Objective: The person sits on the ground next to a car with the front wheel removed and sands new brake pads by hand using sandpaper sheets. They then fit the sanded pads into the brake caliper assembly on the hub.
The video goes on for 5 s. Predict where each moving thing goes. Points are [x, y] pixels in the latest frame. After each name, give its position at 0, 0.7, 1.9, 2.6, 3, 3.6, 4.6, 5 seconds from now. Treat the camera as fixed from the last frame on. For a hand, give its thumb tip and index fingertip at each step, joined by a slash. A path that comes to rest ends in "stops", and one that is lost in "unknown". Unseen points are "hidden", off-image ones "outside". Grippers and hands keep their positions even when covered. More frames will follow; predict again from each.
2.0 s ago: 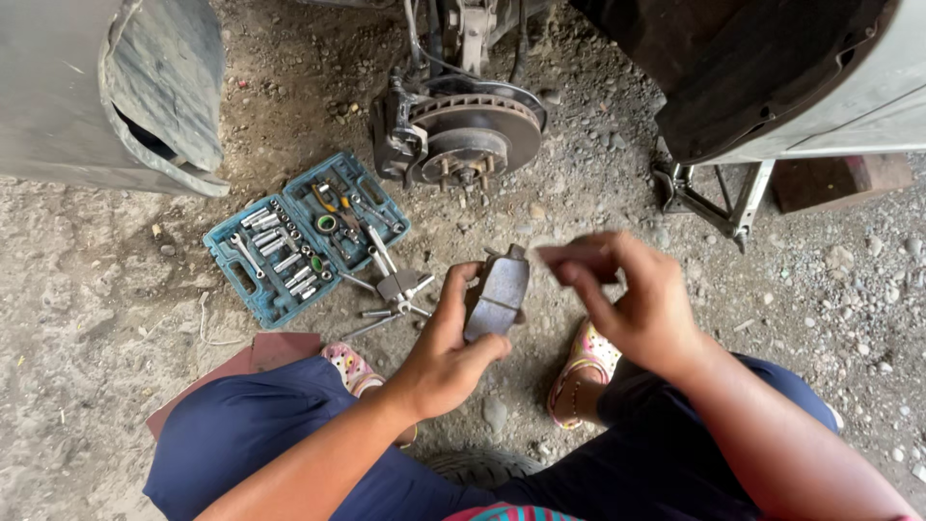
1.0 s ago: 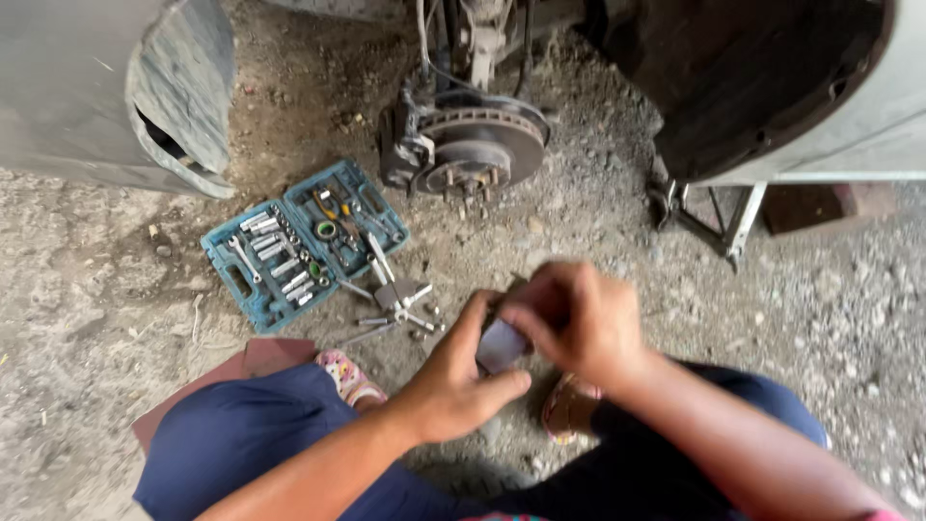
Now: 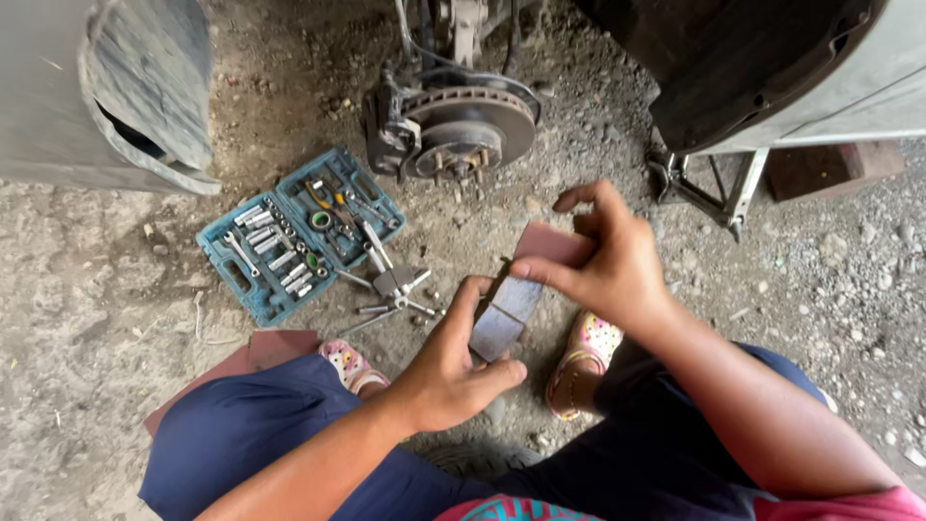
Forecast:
grey grooved brake pad: [506, 314] [506, 317] [495, 308] [488, 310] [481, 306] [490, 311] [486, 313] [498, 326]
small reddish-brown sandpaper piece: [551, 250] [549, 270] [554, 270] [542, 291] [533, 301] [549, 264] [544, 285] [539, 282]
left hand: [521, 368]/[510, 301] [523, 371]/[514, 307] [502, 358]/[504, 301] [494, 356]/[500, 297] [479, 348]/[494, 295] [485, 357]/[496, 309] [493, 330]/[494, 322] [486, 339]/[505, 325]
right hand: [515, 279]/[557, 217] [517, 295]/[547, 228] [523, 291]/[540, 218] [519, 316]/[526, 231] [508, 320]/[516, 232] [512, 296]/[527, 207] [510, 321]/[519, 233] [508, 315]/[522, 222]

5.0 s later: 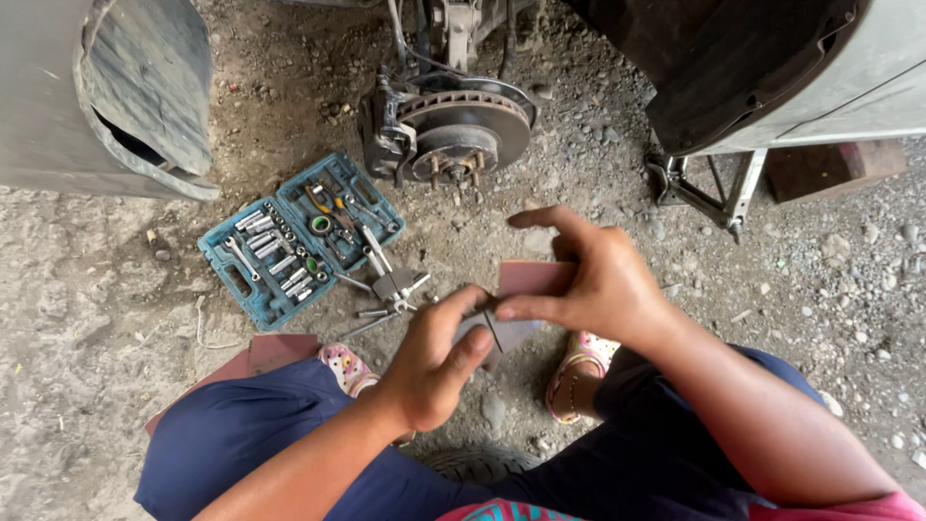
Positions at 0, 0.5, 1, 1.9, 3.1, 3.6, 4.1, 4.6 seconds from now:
small reddish-brown sandpaper piece: [534, 284] [534, 298] [521, 300] [523, 293] [524, 312] [528, 301] [525, 309] [519, 305]
left hand: [478, 340]/[500, 326] [467, 335]/[486, 326] [471, 331]/[492, 327] [466, 319]/[488, 320] [493, 332]/[490, 320] [480, 323]/[469, 328] [469, 312]/[479, 330] [473, 315]/[483, 331]
right hand: [503, 316]/[516, 223] [509, 324]/[514, 236] [496, 325]/[501, 235] [496, 319]/[501, 230] [508, 345]/[498, 255] [498, 337]/[499, 243] [496, 339]/[500, 245] [504, 333]/[503, 247]

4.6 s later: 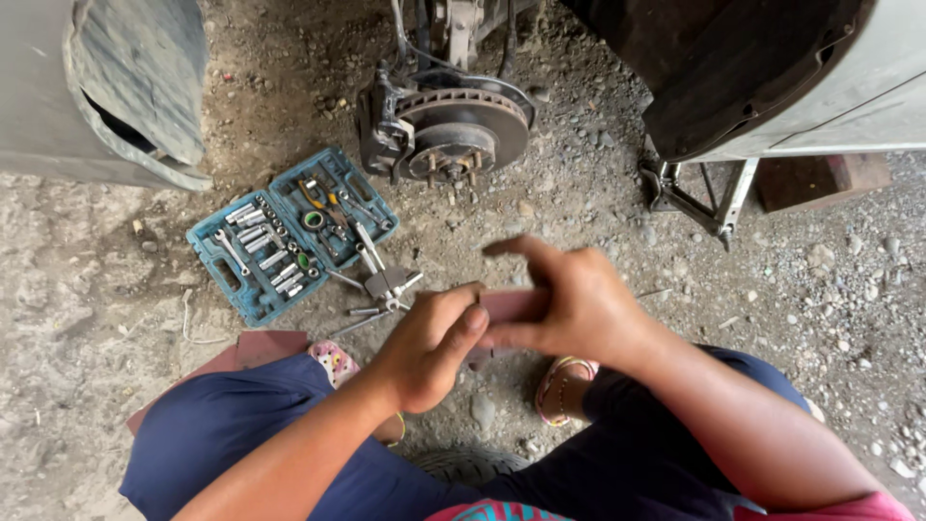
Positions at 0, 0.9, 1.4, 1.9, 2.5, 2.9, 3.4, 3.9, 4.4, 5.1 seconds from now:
grey grooved brake pad: [479, 342] [472, 350] [489, 339] [463, 317] [479, 305] [472, 308] [472, 251] [473, 266] [485, 277] [477, 292]
small reddish-brown sandpaper piece: [514, 307] [512, 314] [523, 294] [599, 214] [578, 238] [508, 298] [580, 239] [549, 266] [565, 268] [541, 288]
left hand: [469, 316]/[477, 331] [468, 315]/[466, 332] [474, 318]/[471, 334] [435, 295]/[459, 315] [448, 287]/[470, 303] [445, 284]/[469, 298] [469, 251]/[464, 242] [465, 265]/[459, 253] [482, 282]/[467, 257] [458, 290]/[469, 273]
right hand: [498, 334]/[500, 247] [501, 339]/[503, 253] [493, 330]/[499, 242] [571, 238]/[586, 210] [561, 241]/[579, 256] [512, 295]/[520, 286] [571, 257]/[561, 241] [550, 270]/[561, 231] [565, 261]/[556, 249] [533, 289]/[538, 259]

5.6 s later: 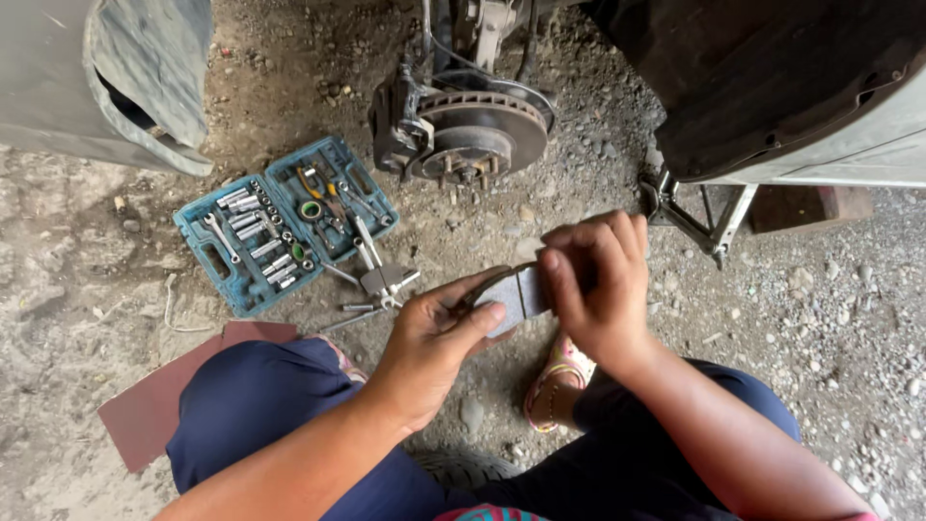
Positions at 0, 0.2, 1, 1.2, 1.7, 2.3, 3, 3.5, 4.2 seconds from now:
grey grooved brake pad: [517, 295] [516, 298] [503, 294] [477, 298] [460, 294] [473, 288] [460, 285] [462, 277] [458, 284]
small reddish-brown sandpaper piece: [570, 275] [569, 273] [549, 270] [515, 296] [495, 294] [519, 258] [503, 271] [555, 244] [549, 281]
left hand: [495, 311]/[506, 278] [495, 313]/[509, 283] [487, 305]/[499, 270] [468, 298]/[483, 268] [445, 298]/[462, 268] [449, 298]/[465, 272] [442, 293]/[459, 265] [432, 289]/[448, 258] [428, 286]/[437, 276]
right hand: [539, 269]/[547, 267] [536, 266]/[547, 257] [523, 252]/[533, 243] [502, 267]/[510, 256] [487, 268]/[501, 261] [491, 255]/[501, 247] [481, 251]/[496, 249] [559, 199]/[560, 190] [547, 231]/[541, 235]

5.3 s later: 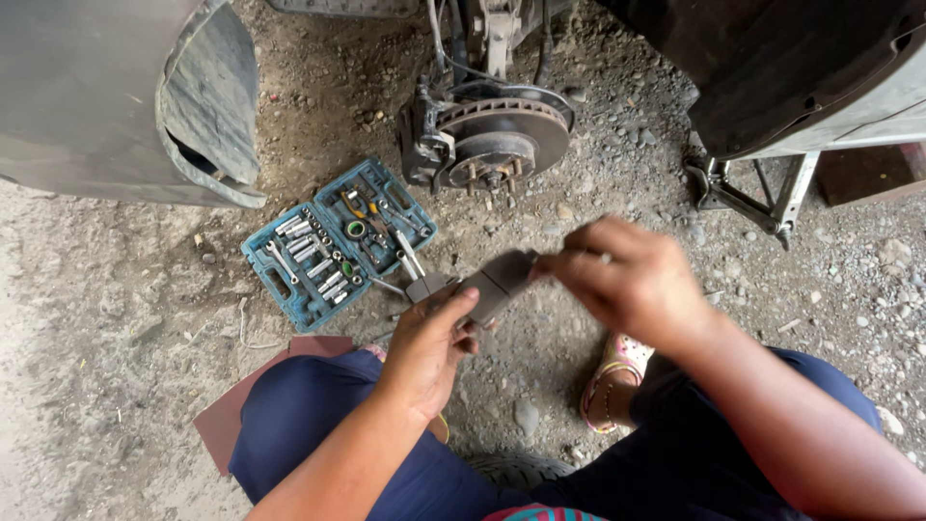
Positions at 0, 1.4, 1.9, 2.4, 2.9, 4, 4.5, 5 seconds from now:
grey grooved brake pad: [496, 285] [497, 313] [496, 308] [493, 312] [521, 318] [522, 290] [517, 313] [522, 302]
small reddish-brown sandpaper piece: [548, 268] [530, 312] [531, 304] [518, 318] [560, 297] [579, 286] [550, 292] [562, 267]
left hand: [468, 296]/[477, 291] [478, 306]/[499, 302] [475, 303]/[491, 300] [481, 306]/[499, 301] [489, 312]/[505, 304] [507, 313]/[512, 283] [508, 327]/[514, 290] [503, 317]/[513, 291]
right hand: [550, 278]/[543, 262] [530, 326]/[529, 309] [530, 325]/[526, 308] [529, 328]/[523, 310] [556, 307]/[554, 293] [559, 259]/[586, 257] [523, 271]/[556, 268] [532, 271]/[573, 269]

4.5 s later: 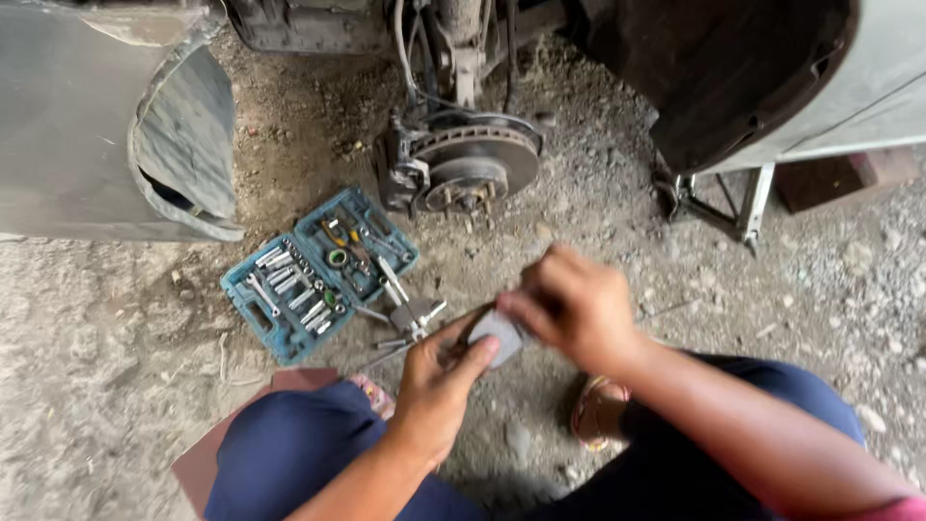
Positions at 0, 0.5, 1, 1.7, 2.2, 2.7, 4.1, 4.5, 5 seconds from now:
grey grooved brake pad: [499, 333] [504, 321] [513, 334] [506, 320] [479, 324] [486, 303] [481, 326] [487, 318] [472, 326]
small reddish-brown sandpaper piece: [530, 310] [540, 285] [576, 274] [537, 285] [513, 318] [534, 291] [512, 313] [524, 293] [501, 324]
left hand: [491, 347]/[496, 310] [486, 337]/[494, 311] [489, 344]/[496, 319] [491, 335]/[495, 309] [477, 331]/[481, 303] [472, 321]/[478, 304] [476, 333]/[476, 304] stops
right hand: [503, 290]/[534, 286] [512, 290]/[551, 286] [555, 271]/[593, 272] [506, 288]/[547, 289] [504, 288]/[545, 294] [506, 283]/[544, 291] [492, 289]/[532, 297] [496, 290]/[538, 297] [501, 287]/[535, 290]

